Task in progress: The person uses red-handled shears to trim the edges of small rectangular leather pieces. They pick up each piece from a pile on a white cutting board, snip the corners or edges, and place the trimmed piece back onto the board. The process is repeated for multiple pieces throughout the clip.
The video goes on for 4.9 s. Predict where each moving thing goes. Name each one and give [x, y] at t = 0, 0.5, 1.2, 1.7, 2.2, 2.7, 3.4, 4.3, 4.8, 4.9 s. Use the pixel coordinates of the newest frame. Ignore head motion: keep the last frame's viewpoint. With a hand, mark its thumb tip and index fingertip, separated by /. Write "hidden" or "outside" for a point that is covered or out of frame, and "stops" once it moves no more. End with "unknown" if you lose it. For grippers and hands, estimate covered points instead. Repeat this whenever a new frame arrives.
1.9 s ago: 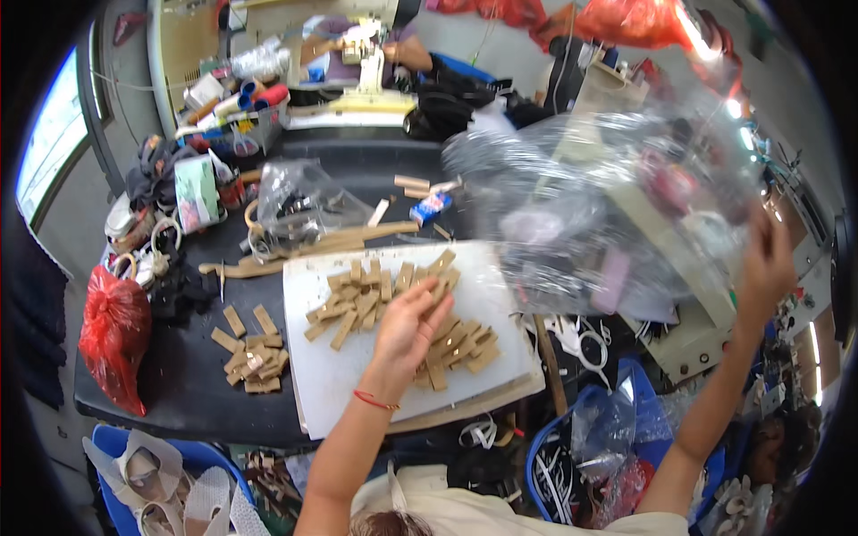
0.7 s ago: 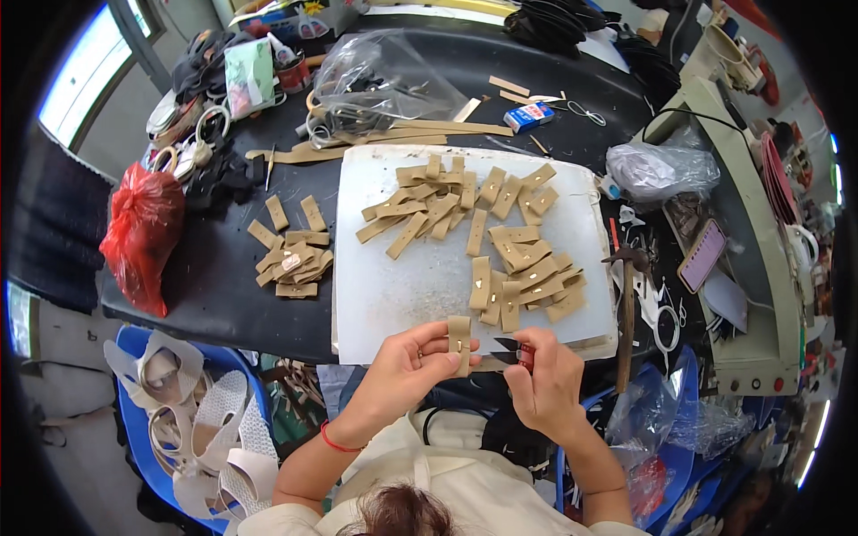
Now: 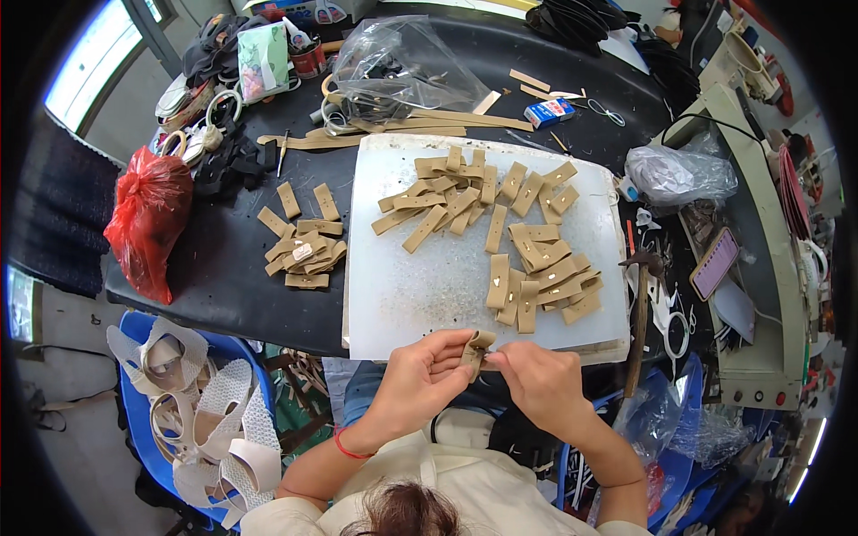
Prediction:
red-handled shears: [489, 358] [497, 346] [507, 330] [525, 378] [596, 357] [601, 315] [544, 337] [552, 322] [555, 312] [554, 310]
tan leather piece with stud: [475, 352] [496, 347] [485, 325] [498, 326] [572, 336] [569, 302] [502, 329] stops
tan leather piece: [424, 229] [424, 229] [424, 229] [424, 229] [424, 229] [425, 226] [502, 309] [502, 320] stops
left hand: [474, 363]/[475, 333] [482, 356]/[496, 326] [474, 338]/[480, 307] [481, 348]/[490, 326] [525, 349]/[551, 321] [413, 252]/[410, 234] [477, 329]/[486, 306] [497, 343]/[503, 316] [493, 341]/[498, 318] [487, 334]/[494, 313]
right hand: [484, 375]/[501, 350] [503, 351]/[517, 334] [493, 346]/[508, 324] [501, 357]/[510, 316] [563, 342]/[588, 329] [576, 308]/[581, 303] [509, 331]/[516, 316] [518, 327]/[529, 299] [515, 329]/[514, 311] [516, 328]/[516, 311]

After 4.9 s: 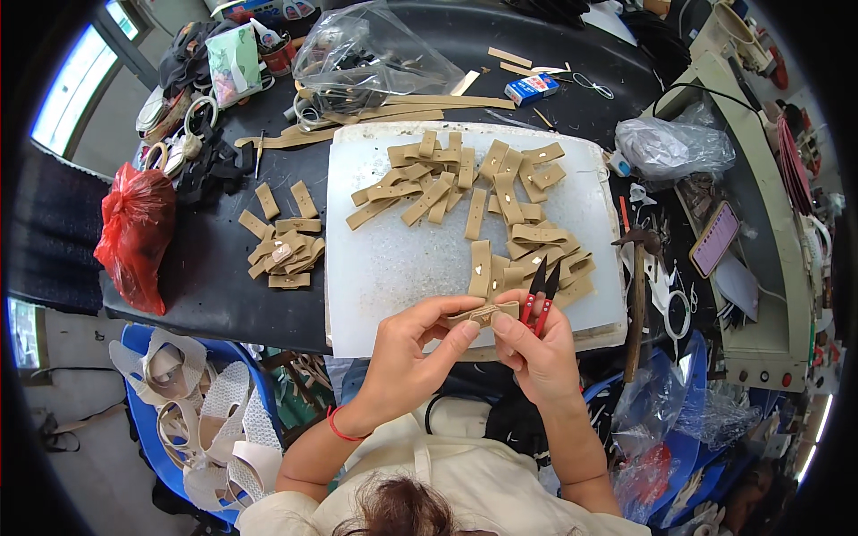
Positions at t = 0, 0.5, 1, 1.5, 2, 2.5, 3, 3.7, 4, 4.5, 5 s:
red-handled shears: [540, 297] [541, 299] [539, 315] [535, 330] [507, 354] [517, 315] [511, 346] [498, 332] [511, 327] [579, 274] [535, 287]
tan leather piece with stud: [487, 318] [487, 322] [488, 331] [477, 322] [467, 327] [468, 324] [460, 340] [441, 336] [408, 297] [290, 241] [290, 241]
tan leather piece: [483, 312] [483, 318] [484, 327] [473, 318] [461, 322] [464, 322] [457, 339] [438, 336] [408, 297] hidden hidden
left hand: [470, 327]/[476, 304] [478, 331]/[486, 311] [471, 333]/[481, 303] [466, 324]/[472, 299] [464, 328]/[469, 311] [463, 331]/[469, 306] [450, 343]/[460, 320] [420, 325]/[439, 314] [375, 310]/[381, 297] [443, 309]/[444, 285] [450, 308]/[458, 288]
right hand: [500, 319]/[499, 300] [505, 317]/[502, 299] [502, 321]/[509, 301] [492, 326]/[497, 315] [472, 334]/[485, 323] [484, 325]/[485, 315] [473, 356]/[466, 315] [465, 346]/[460, 315] [483, 324]/[489, 295] [553, 261]/[568, 234] [516, 288]/[521, 262]

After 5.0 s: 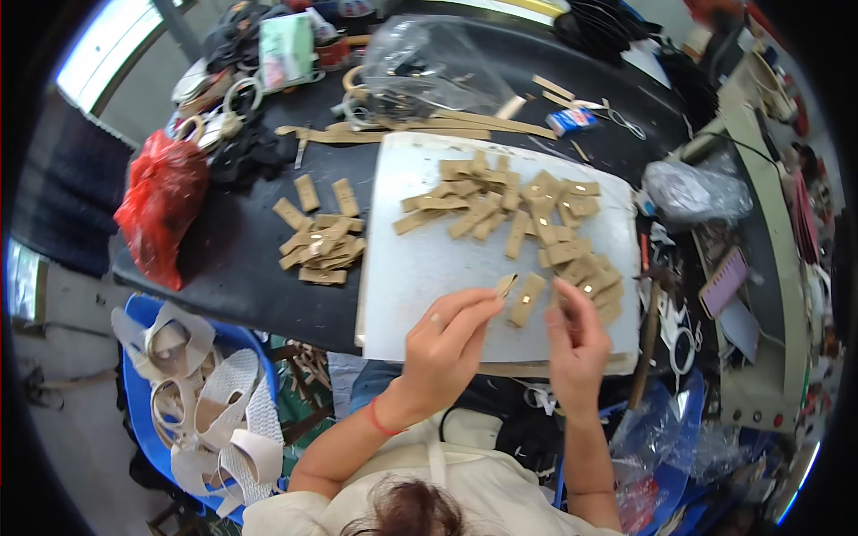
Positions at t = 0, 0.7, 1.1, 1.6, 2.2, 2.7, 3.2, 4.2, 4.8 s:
red-handled shears: [563, 311] [505, 339] [508, 339] [542, 331] [515, 332] [555, 320] [524, 349] [548, 335] [550, 326]
tan leather piece with stud: [504, 287] [487, 326] [484, 330] [500, 333] [493, 324] [510, 340] [511, 331] stops
tan leather piece: hidden hidden hidden hidden hidden hidden hidden [502, 293] [504, 315]
left hand: [483, 322]/[496, 303] [480, 342]/[482, 308] [483, 344]/[482, 317] [496, 343]/[504, 320] [482, 329]/[492, 312] [495, 337]/[506, 326] [485, 347]/[499, 324] [476, 297]/[489, 291] [508, 344]/[512, 304]
right hand: [546, 310]/[553, 286] [504, 348]/[520, 322] [493, 352]/[514, 335] [515, 327]/[528, 310] [514, 347]/[525, 331] [517, 335]/[523, 321] [506, 349]/[522, 314] [511, 334]/[520, 311] [519, 328]/[525, 313]

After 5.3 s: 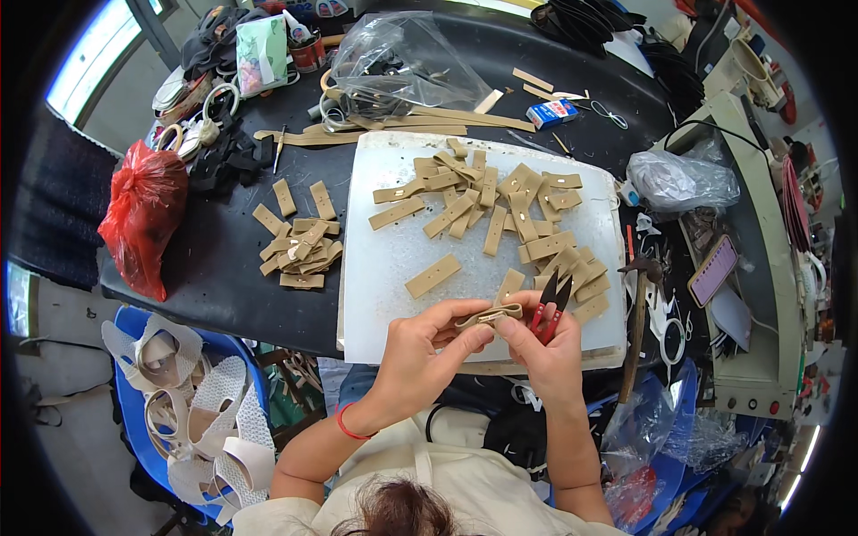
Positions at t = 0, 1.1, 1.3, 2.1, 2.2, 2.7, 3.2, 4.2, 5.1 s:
red-handled shears: [550, 307] [540, 327] [523, 323] [521, 337] [536, 340] [503, 349] [579, 276] [507, 345] [527, 300]
tan leather piece with stud: [493, 319] [487, 335] [479, 342] [466, 339] [478, 340] [458, 343] [313, 232] hidden hidden
tan leather piece: [488, 314] [483, 331] [475, 338] [462, 337] [475, 339] [455, 343] [313, 232] hidden hidden
tan leather piece with stud: [541, 295] [541, 295] [541, 295] [541, 295] [541, 295] [541, 295] [541, 295] [485, 342] [487, 333]
left hand: [484, 333]/[487, 307] [472, 343]/[485, 322] [465, 347]/[476, 327] [469, 344]/[471, 328] [473, 346]/[485, 329] [444, 343]/[456, 309] [302, 244]/[303, 234] [483, 342]/[495, 323] [476, 335]/[488, 313]
right hand: [501, 321]/[506, 300] [504, 337]/[503, 321] [493, 342]/[491, 327] [489, 335]/[486, 333] [494, 335]/[494, 325] [477, 355]/[467, 323] [562, 275]/[563, 264] [503, 355]/[518, 331] [507, 313]/[527, 290]

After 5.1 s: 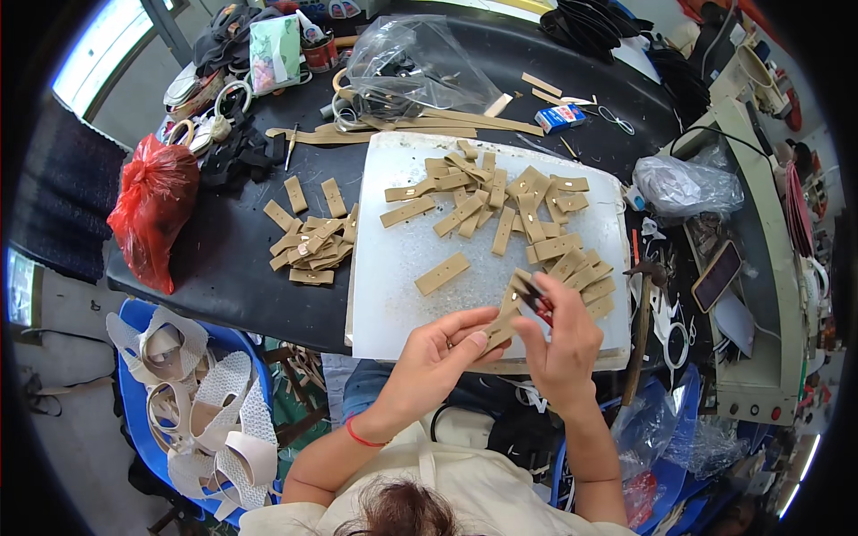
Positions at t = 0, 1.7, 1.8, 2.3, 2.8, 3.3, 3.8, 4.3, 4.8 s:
red-handled shears: [535, 299] [533, 358] [544, 362] [595, 328] [598, 310] [540, 352] [544, 352] [545, 316] [544, 316]
tan leather piece: [441, 273] [441, 273] [441, 273] [441, 273] [446, 274] [495, 328] [494, 337] [497, 330] [500, 333]
tan leather piece with stud: [496, 331] [517, 344] [527, 351] [577, 313] [581, 307] [501, 341] [500, 348] [507, 336] [511, 334]
left hand: [485, 332]/[497, 311] [502, 366]/[511, 341] [506, 376]/[517, 348] [556, 324]/[564, 296] [433, 287]/[432, 265] [479, 342]/[493, 319] [480, 351]/[497, 330] [492, 347]/[497, 326] [492, 346]/[497, 327]
right hand: [515, 312]/[535, 290] [511, 354]/[521, 320] [525, 362]/[536, 325] [574, 323]/[586, 311] [564, 312]/[571, 312] [526, 352]/[517, 332] [519, 349]/[520, 335] [513, 335]/[515, 319] [517, 342]/[512, 329]

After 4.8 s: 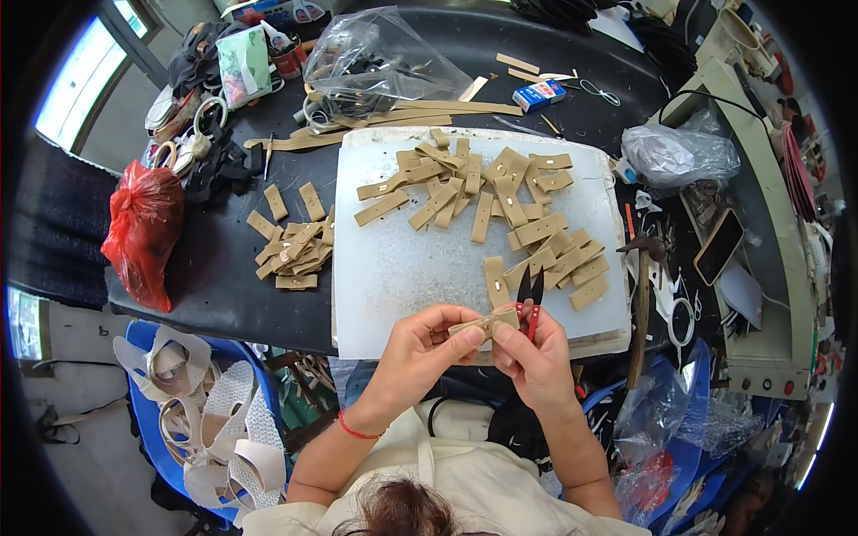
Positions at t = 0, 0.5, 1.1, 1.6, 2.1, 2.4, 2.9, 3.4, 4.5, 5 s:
red-handled shears: [528, 303] [515, 345] [521, 354] [582, 345] [540, 326] [547, 319] [548, 311] [545, 295] [518, 317] [488, 345]
tan leather piece: [483, 324] [475, 327] [496, 327] [561, 335] [495, 328] [496, 320] [498, 323] [494, 316] [476, 339] [447, 345]
tan leather piece with stud: [487, 327] [478, 328] [496, 328] [561, 335] [495, 328] [496, 320] [499, 323] [494, 316] [477, 339] [447, 345]
tan leather piece: [433, 206] [433, 206] [433, 206] [433, 206] [467, 268] [496, 300] [494, 313] [489, 312] [472, 335] [442, 341]
left hand: [476, 338]/[481, 318] [464, 326]/[479, 313] [470, 351]/[481, 322] [497, 258]/[502, 227] [439, 279]/[451, 268] [463, 319]/[478, 296] [491, 340]/[489, 302] [482, 330]/[484, 305] [463, 346]/[471, 321] [445, 341]/[441, 329]
right hand: [501, 332]/[496, 318] [478, 338]/[488, 308] [488, 348]/[505, 310] [549, 342]/[564, 321] [502, 330]/[505, 316] [504, 321]/[509, 307] [512, 320]/[513, 305] [506, 311]/[502, 294] [485, 336]/[484, 323] [455, 357]/[460, 341]

